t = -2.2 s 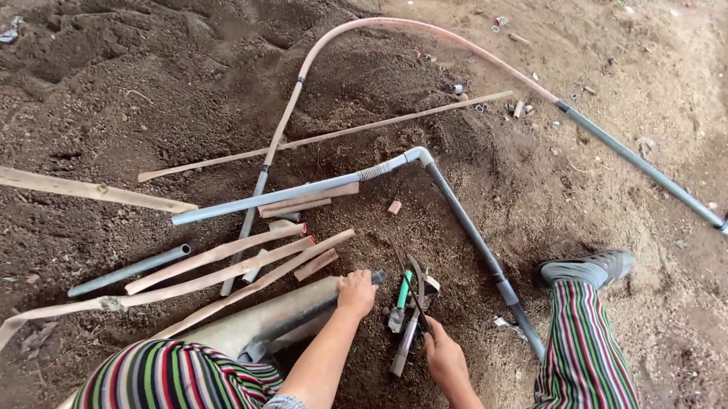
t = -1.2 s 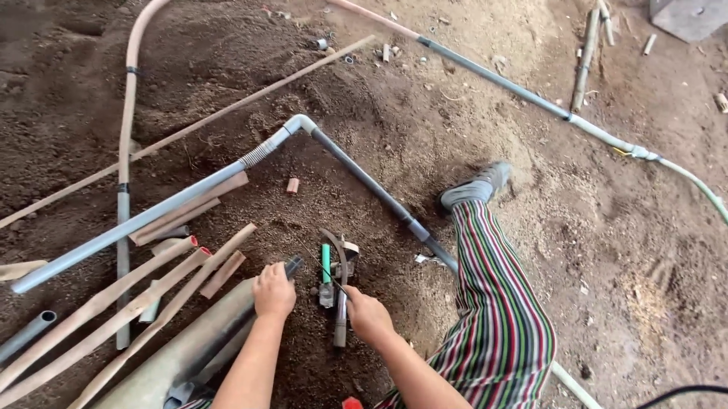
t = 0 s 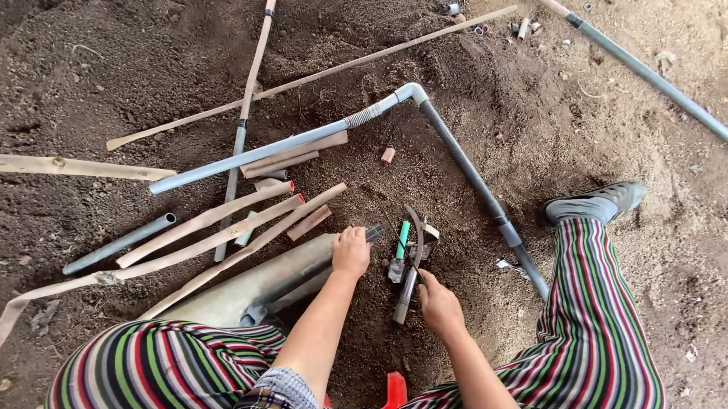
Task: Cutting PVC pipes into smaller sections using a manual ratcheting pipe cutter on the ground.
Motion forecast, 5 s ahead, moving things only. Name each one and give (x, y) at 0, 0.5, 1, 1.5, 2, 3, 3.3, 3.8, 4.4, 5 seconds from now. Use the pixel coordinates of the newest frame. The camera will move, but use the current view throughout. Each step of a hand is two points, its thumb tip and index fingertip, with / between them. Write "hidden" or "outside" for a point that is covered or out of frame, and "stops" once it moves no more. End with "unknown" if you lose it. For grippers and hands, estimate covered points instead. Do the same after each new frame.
thin hacksaw blade: (414, 265) (398, 254) (408, 270) (386, 257) (382, 259) (385, 265) (385, 261) (377, 260) (378, 261) (394, 266)
short dark gray PVC pipe: (320, 267) (321, 274) (317, 279) (314, 280) (315, 280) (307, 280) (307, 276) (306, 277) (306, 278) (315, 281)
left hand: (369, 242)/(363, 233) (370, 248)/(362, 241) (361, 245)/(358, 238) (361, 244)/(362, 239) (357, 247)/(360, 241) (353, 248)/(352, 237) (350, 244)/(352, 238) (350, 248)/(351, 239) (363, 252)/(351, 237) (368, 254)/(362, 247)
right hand: (420, 287)/(422, 272) (422, 296)/(421, 279) (424, 299)/(416, 282) (418, 302)/(403, 276) (414, 307)/(400, 281) (413, 299)/(397, 273) (416, 301)/(399, 275) (412, 302)/(396, 276) (403, 300)/(396, 276) (420, 304)/(409, 276)

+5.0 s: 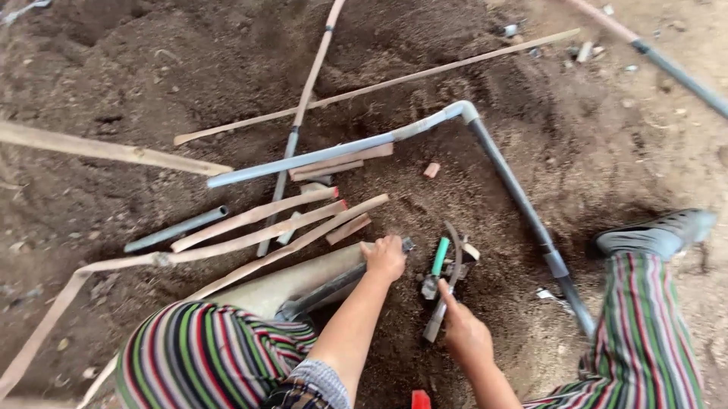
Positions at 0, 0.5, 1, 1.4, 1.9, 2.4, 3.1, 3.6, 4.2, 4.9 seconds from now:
thin hacksaw blade: (428, 269) (425, 268) (422, 267) (415, 264) (411, 258) (424, 280) (417, 265) (405, 255) (412, 265) (415, 275)
left hand: (402, 255)/(396, 248) (393, 255)/(397, 249) (390, 253)/(392, 249) (389, 251)/(392, 243) (390, 255)/(393, 248) (388, 253)/(389, 244) (389, 252)/(389, 248) (386, 256)/(389, 252) (386, 259)/(388, 252) (390, 263)/(385, 255)
right hand: (451, 311)/(443, 281) (451, 313)/(444, 285) (450, 318)/(438, 286) (452, 315)/(432, 281) (440, 310)/(422, 275) (461, 331)/(444, 296) (444, 316)/(430, 281) (437, 302)/(418, 268) (439, 316)/(428, 282) (450, 326)/(437, 294)

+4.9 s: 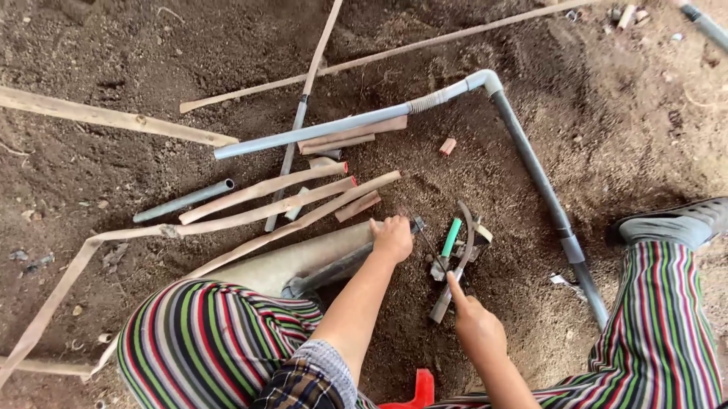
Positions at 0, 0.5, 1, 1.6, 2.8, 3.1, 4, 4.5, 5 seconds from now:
thin hacksaw blade: (433, 250) (435, 248) (420, 234) (417, 228) (414, 222) (437, 247) (428, 250) (423, 241) (425, 239)
right hand: (466, 304)/(454, 271) (472, 306)/(456, 268) (456, 282)/(436, 248) (451, 280)/(432, 245) (450, 279)/(432, 244) (478, 316)/(462, 274) (459, 302)/(447, 266) (447, 291)/(438, 258) (447, 291)/(440, 256)

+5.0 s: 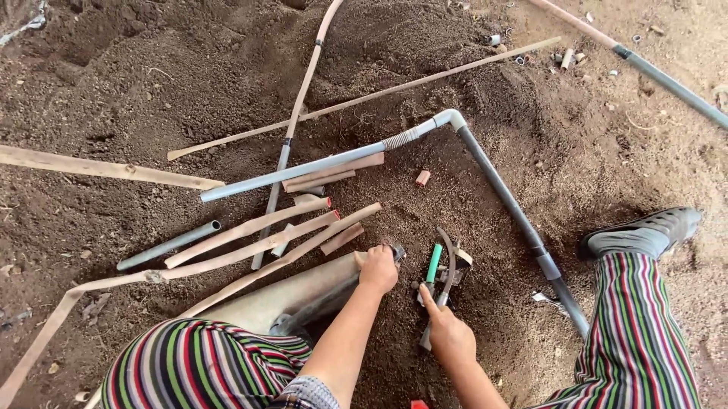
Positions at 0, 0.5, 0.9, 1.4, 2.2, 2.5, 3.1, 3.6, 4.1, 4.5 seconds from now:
thin hacksaw blade: (409, 268) (413, 279) (414, 288) (403, 274) (416, 283) (415, 284) (407, 272) (408, 281) (413, 282) (408, 275)
left hand: (395, 262)/(389, 257) (387, 265)/(388, 261) (384, 267)/(386, 262) (386, 266)/(387, 258) (395, 261)/(386, 257) (395, 267)/(385, 257) (381, 272)/(384, 266) stops
right hand: (436, 318)/(426, 283) (452, 335)/(432, 300) (455, 351)/(437, 311) (438, 324)/(418, 290) (446, 332)/(437, 300) (446, 332)/(435, 301) (434, 318)/(424, 289) (442, 327)/(425, 293) (449, 337)/(433, 301) (446, 324)/(419, 290)

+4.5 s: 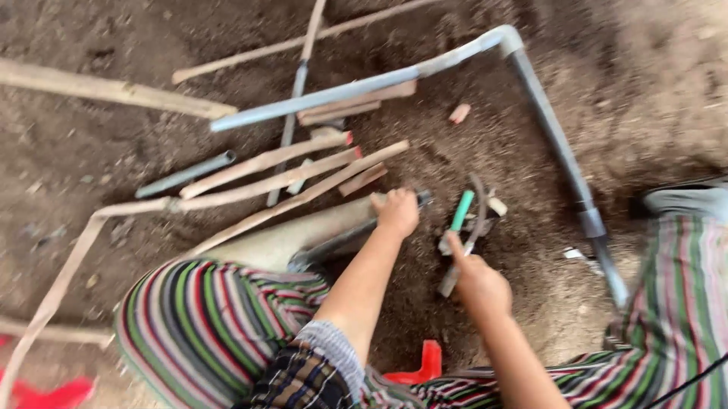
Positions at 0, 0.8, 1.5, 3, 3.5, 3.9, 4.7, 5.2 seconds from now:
thin hacksaw blade: (438, 217) (447, 231) (434, 210) (444, 228) (446, 227) (442, 222) stops
short dark gray PVC pipe: (361, 231) (365, 231) (364, 227) (365, 221) stops
left hand: (404, 205)/(408, 201) (407, 207)/(413, 208) (409, 203)/(412, 198) (415, 204)/(419, 202) (416, 206)/(418, 201) stops
right hand: (473, 271)/(449, 234) (486, 294)/(470, 250) (457, 254)/(447, 224) (477, 287)/(466, 250) (478, 287)/(468, 249) (475, 284)/(463, 250) (467, 276)/(462, 242) (458, 275)/(464, 241)

